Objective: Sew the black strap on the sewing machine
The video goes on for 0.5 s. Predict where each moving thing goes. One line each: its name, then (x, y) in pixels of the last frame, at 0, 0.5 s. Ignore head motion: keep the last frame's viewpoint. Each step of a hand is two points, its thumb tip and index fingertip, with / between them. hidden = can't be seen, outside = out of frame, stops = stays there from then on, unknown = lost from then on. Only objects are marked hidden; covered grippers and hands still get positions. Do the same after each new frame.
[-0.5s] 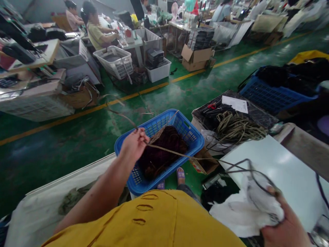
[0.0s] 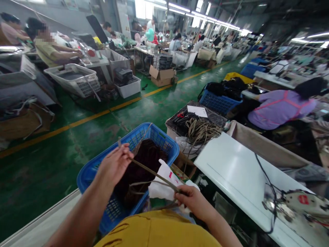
olive-brown cord strap: (159, 177) (160, 184)
white plastic bag: (167, 185) (223, 213)
left hand: (124, 149)/(125, 146) (110, 145)/(112, 142)
right hand: (173, 195)/(176, 200) (225, 183)/(224, 184)

